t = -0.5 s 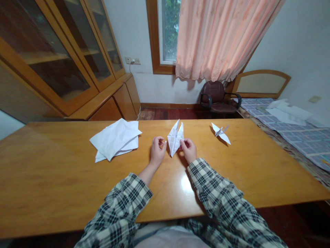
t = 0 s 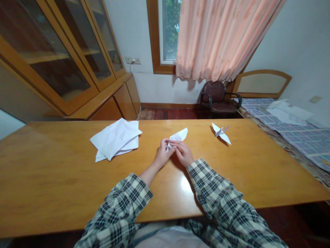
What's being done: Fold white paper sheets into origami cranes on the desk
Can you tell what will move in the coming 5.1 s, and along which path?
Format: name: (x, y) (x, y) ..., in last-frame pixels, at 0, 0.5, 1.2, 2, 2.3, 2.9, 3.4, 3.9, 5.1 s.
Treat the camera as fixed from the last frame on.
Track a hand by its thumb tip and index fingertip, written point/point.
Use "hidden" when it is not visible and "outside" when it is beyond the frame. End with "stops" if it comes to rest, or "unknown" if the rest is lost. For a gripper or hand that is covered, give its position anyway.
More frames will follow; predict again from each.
white origami paper: (177, 138) (173, 137) (178, 137) (172, 142) (172, 141) (172, 143) (171, 144) (171, 147) (177, 142)
left hand: (174, 147)/(170, 141) (170, 141)/(170, 144) (173, 145)/(172, 147) (163, 141)/(166, 140) (171, 144)/(170, 142) (170, 143)/(171, 147) (164, 141)/(166, 143) (165, 141)/(166, 145) (171, 144)/(171, 141)
right hand: (175, 148)/(169, 145) (180, 145)/(180, 136) (177, 144)/(180, 140) (177, 143)/(178, 146) (175, 145)/(175, 147) (174, 147)/(172, 148) (176, 144)/(175, 147) (181, 139)/(181, 137) (178, 143)/(177, 141)

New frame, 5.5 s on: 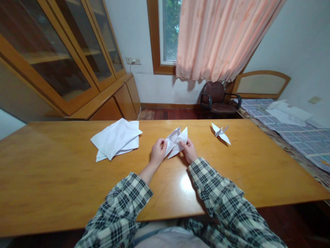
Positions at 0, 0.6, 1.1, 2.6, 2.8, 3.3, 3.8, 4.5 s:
white origami paper: (176, 142) (173, 142) (166, 144) (165, 136) (166, 135) (163, 134) (172, 135) (166, 139)
left hand: (166, 141)/(167, 143) (165, 139)/(164, 140) (159, 137)/(158, 137) (151, 134)/(151, 138) (149, 133)/(150, 136) (148, 133)/(149, 137) (153, 138)/(154, 137) (150, 133)/(153, 136)
right hand: (180, 141)/(179, 139) (182, 144)/(181, 140) (180, 151)/(177, 147) (182, 144)/(179, 142) (182, 145)/(179, 144) (186, 139)/(184, 139) (175, 146)/(175, 145) (179, 144)/(178, 143)

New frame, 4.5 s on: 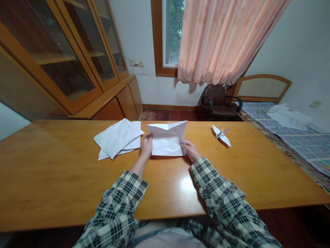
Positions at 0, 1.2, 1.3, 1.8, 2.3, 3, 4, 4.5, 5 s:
white origami paper: (167, 140) (169, 154) (169, 155) (170, 158) (172, 160) (179, 152) (116, 136) stops
white origami paper crane: (221, 135) (221, 135) (221, 135) (221, 135) (221, 135) (221, 135) (221, 135) (221, 134) (214, 127)
left hand: (152, 134)/(154, 136) (154, 135)/(155, 138) (153, 135)/(155, 138) (157, 135)/(158, 141) (156, 134)/(158, 142) (166, 146)/(166, 147) (112, 141)/(101, 136) (154, 140)/(155, 135) (167, 147)/(170, 145)
right hand: (180, 144)/(179, 143) (185, 139)/(187, 150) (184, 139)/(186, 149) (183, 144)/(182, 141) (187, 136)/(184, 144) (199, 134)/(198, 143) (203, 133)/(199, 138) (221, 140)/(227, 133) (218, 138)/(215, 134)

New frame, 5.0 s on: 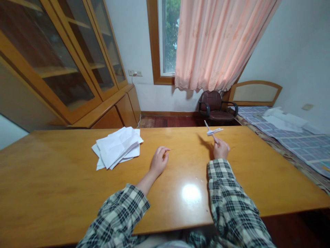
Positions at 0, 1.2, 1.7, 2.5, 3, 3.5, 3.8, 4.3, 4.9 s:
white origami paper crane: (212, 132) (167, 150) (171, 154) (173, 155) (171, 153) (169, 150) (167, 149) (164, 148) (168, 150)
left hand: (167, 154)/(170, 151) (169, 150)/(170, 149) (173, 156)/(174, 151) (170, 152)/(169, 148) (167, 150)/(167, 151) (166, 148)/(164, 149) (163, 148)/(161, 149) (161, 147)/(160, 147) (166, 149)/(165, 150)
right hand: (216, 143)/(213, 139) (175, 155)/(172, 150) (178, 153)/(175, 148) (176, 153)/(176, 154) (176, 152)/(176, 153) (178, 151)/(177, 152) (177, 152)/(179, 153) (174, 157)/(173, 159) (175, 154)/(175, 155)

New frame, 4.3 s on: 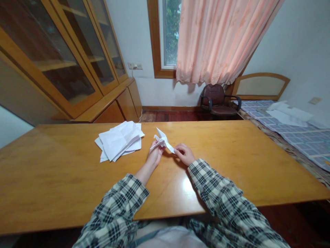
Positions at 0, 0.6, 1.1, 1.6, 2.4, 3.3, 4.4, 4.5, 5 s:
white origami paper crane: (164, 141) (169, 143) (174, 149) (177, 145) (179, 145) (173, 150) (173, 148) stops
left hand: (162, 141)/(161, 140) (166, 142)/(166, 143) (171, 147)/(171, 148) (171, 146)/(170, 145) (179, 156)/(173, 150) (173, 148)/(173, 149) (172, 147)/(171, 151) (171, 147)/(171, 149) (172, 147)/(170, 147)
right hand: (174, 151)/(174, 153) (176, 148)/(176, 148) (174, 149)/(173, 152) (181, 143)/(179, 147) (184, 141)/(181, 146) (176, 147)/(176, 148) (175, 148)/(176, 149) (175, 147)/(176, 148) (175, 148)/(175, 145)

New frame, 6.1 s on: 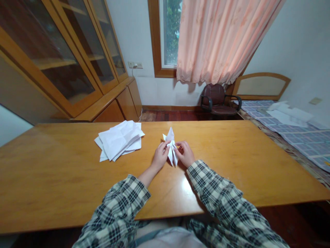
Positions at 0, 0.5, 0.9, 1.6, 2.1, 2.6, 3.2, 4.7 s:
left hand: (169, 147)/(172, 142) (171, 148)/(174, 143) (171, 148)/(170, 143) (167, 144)/(165, 143) (175, 150)/(174, 143) (168, 143)/(172, 143) (172, 147)/(172, 142) (168, 145)/(168, 149)

